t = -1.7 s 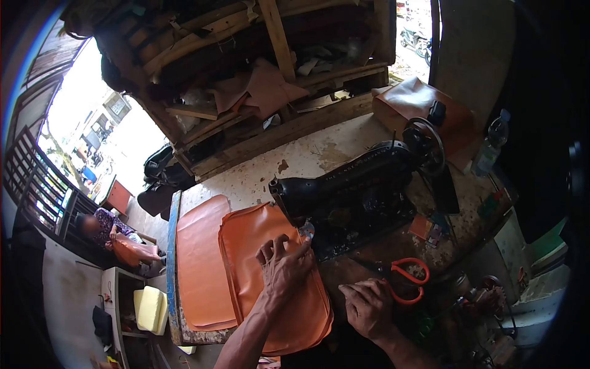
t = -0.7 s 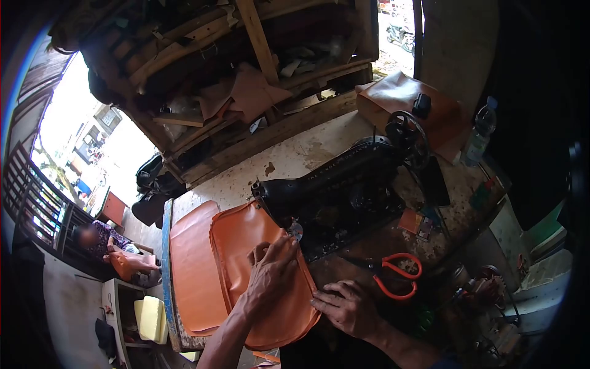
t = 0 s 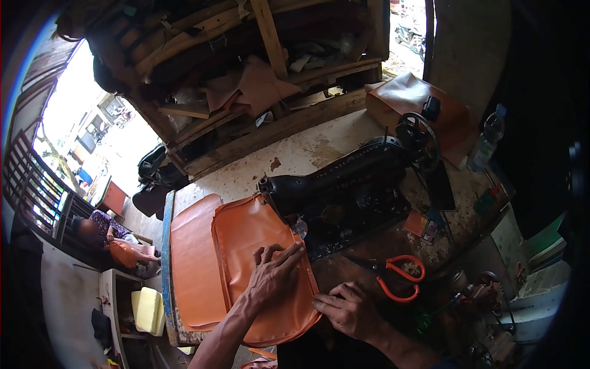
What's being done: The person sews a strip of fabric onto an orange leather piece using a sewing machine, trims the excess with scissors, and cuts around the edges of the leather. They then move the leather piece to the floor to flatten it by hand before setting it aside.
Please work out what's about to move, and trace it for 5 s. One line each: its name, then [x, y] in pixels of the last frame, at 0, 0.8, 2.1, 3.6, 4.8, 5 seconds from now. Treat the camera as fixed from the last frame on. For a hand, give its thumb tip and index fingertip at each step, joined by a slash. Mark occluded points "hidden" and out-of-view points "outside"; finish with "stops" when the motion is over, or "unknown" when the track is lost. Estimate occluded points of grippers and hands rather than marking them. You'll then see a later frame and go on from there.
orange leather piece with sewn edging: [264, 268] [260, 258] [253, 237] [248, 247] [214, 309] [213, 310]
left hand: [294, 271]/[302, 250] [287, 262]/[297, 238] [281, 255]/[295, 240] [286, 254]/[283, 227] [251, 323]/[245, 297] [250, 322]/[242, 297]
right hand: [327, 311]/[317, 302] [325, 300]/[317, 292] [317, 282]/[312, 272] [393, 90]/[400, 98] [395, 261]/[385, 231] [390, 290]/[374, 261]

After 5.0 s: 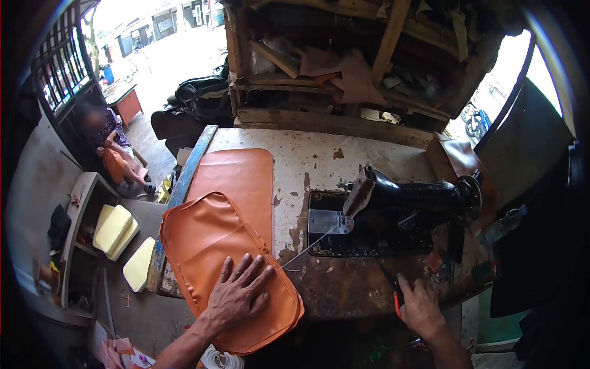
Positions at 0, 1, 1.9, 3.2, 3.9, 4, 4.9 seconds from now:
orange leather piece with sewn edging: [229, 270] [242, 256] [203, 233] [197, 231] [206, 227] [206, 228] [207, 222]
orange-handled scissors: [396, 291] [327, 342] [279, 337] [240, 329] [257, 331] [255, 334] [268, 327]
left hand: [267, 296]/[269, 268] [271, 300]/[273, 288] [212, 308]/[210, 299] [203, 293]/[196, 288] [221, 297]/[213, 291] [219, 296]/[212, 291] [231, 293]/[232, 287]
right hand: [404, 306]/[402, 277] [320, 354]/[319, 337] [272, 359]/[267, 332] [226, 343]/[229, 328] [246, 344]/[247, 332] [242, 347]/[245, 332] [252, 342]/[260, 325]

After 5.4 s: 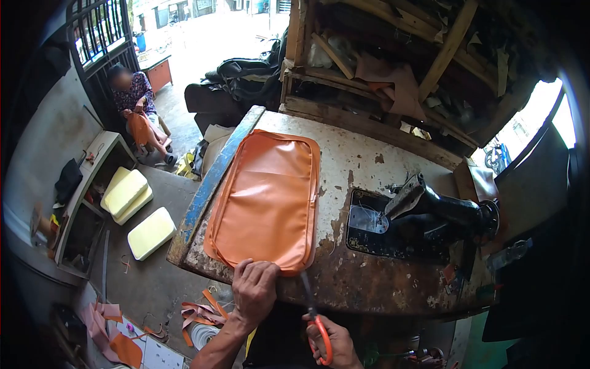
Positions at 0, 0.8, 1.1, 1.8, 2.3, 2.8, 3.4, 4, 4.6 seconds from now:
orange leather piece with sewn edging: [265, 201] [289, 219] [297, 220] [297, 223] [305, 225] [305, 225] [310, 224] [320, 234] [321, 233]
orange-handled scissors: [313, 316] [305, 339] [311, 341] [309, 343] [328, 339] [324, 342] [331, 343] stops
left hand: [273, 274]/[276, 270] [269, 296]/[271, 283] [291, 296]/[294, 291] [292, 302]/[301, 299] [312, 301]/[314, 293] [313, 303]/[318, 297] [312, 296]/[316, 291] [336, 304]/[342, 299] [335, 305]/[342, 300]
right hand: [307, 326]/[301, 318] [298, 352]/[299, 334] [309, 350]/[303, 339] [305, 347]/[301, 341] [327, 346]/[320, 340] [317, 348]/[316, 342] [329, 345]/[322, 342] [331, 350]/[329, 348] [338, 346]/[327, 354]

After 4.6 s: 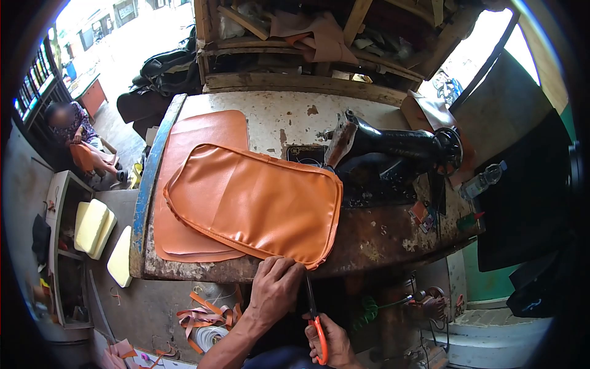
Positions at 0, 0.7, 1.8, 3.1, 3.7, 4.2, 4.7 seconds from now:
orange leather piece with sewn edging: [258, 203] [253, 220] outside [268, 330] [233, 215] [235, 206] [233, 216]
orange-handled scissors: [314, 317] [388, 229] [388, 229] [388, 229] [388, 229] [380, 228] [378, 229]
left hand: [298, 275]/[302, 269] [283, 299]/[289, 292] outside [51, 131]/[66, 106] [87, 208]/[87, 189] [298, 268]/[303, 259] [261, 267]/[260, 261]
right hand: [317, 318]/[308, 328] [314, 283]/[308, 264] outside outside/[411, 359] [382, 264]/[392, 251] [389, 235]/[397, 221] [382, 238]/[391, 222]

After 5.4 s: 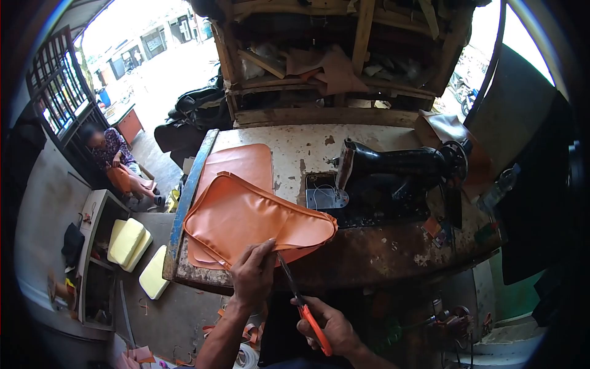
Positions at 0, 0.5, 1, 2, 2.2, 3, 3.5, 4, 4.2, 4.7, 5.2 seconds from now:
orange leather piece with sewn edging: [254, 220] [252, 221] [254, 224] [265, 227] [262, 226] [261, 225] [261, 225] [257, 226] stops
orange-handled scissors: [303, 307] [303, 306] [307, 309] [321, 314] [324, 317] [318, 312] [317, 315] [316, 322] stops
left hand: [272, 252]/[272, 240] [279, 259]/[270, 240] [285, 260]/[278, 243] [301, 267]/[299, 250] [298, 266]/[299, 255] [292, 268]/[292, 258] [288, 272]/[293, 263] [279, 274]/[284, 264] stops
right hand: [294, 325]/[293, 302] [293, 323]/[295, 303] [298, 327]/[300, 309] [308, 326]/[315, 311] [316, 325]/[313, 315] [313, 320]/[304, 312] [315, 323]/[303, 318] [324, 316]/[300, 318] [324, 316]/[300, 320] [325, 319]/[300, 321] [321, 325]/[300, 321]

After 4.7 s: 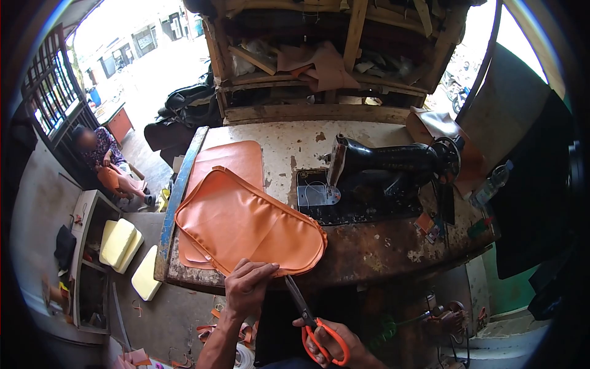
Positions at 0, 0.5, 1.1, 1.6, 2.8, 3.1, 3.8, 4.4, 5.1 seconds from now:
orange leather piece with sewn edging: [247, 223] [247, 224] [246, 224] [243, 227] [223, 282] [223, 294] [229, 233] [226, 233] [220, 228]
orange-handled scissors: [311, 321] [309, 321] [310, 320] [313, 324] [347, 250] [347, 250] [347, 250] [346, 248] [261, 325]
left hand: [271, 274]/[275, 264] [270, 274]/[274, 265] [269, 278]/[273, 271] [265, 282]/[267, 275] [209, 314]/[209, 311] [166, 309]/[179, 309] [176, 282]/[176, 272] [257, 299]/[253, 292] [235, 297]/[233, 294]
right hand: [319, 317]/[294, 320] [316, 324]/[294, 320] [315, 321]/[293, 320] [311, 335]/[305, 322] [309, 327]/[308, 318] [320, 333]/[317, 324] [295, 308]/[286, 290] [355, 274]/[364, 244] [265, 348]/[272, 324]

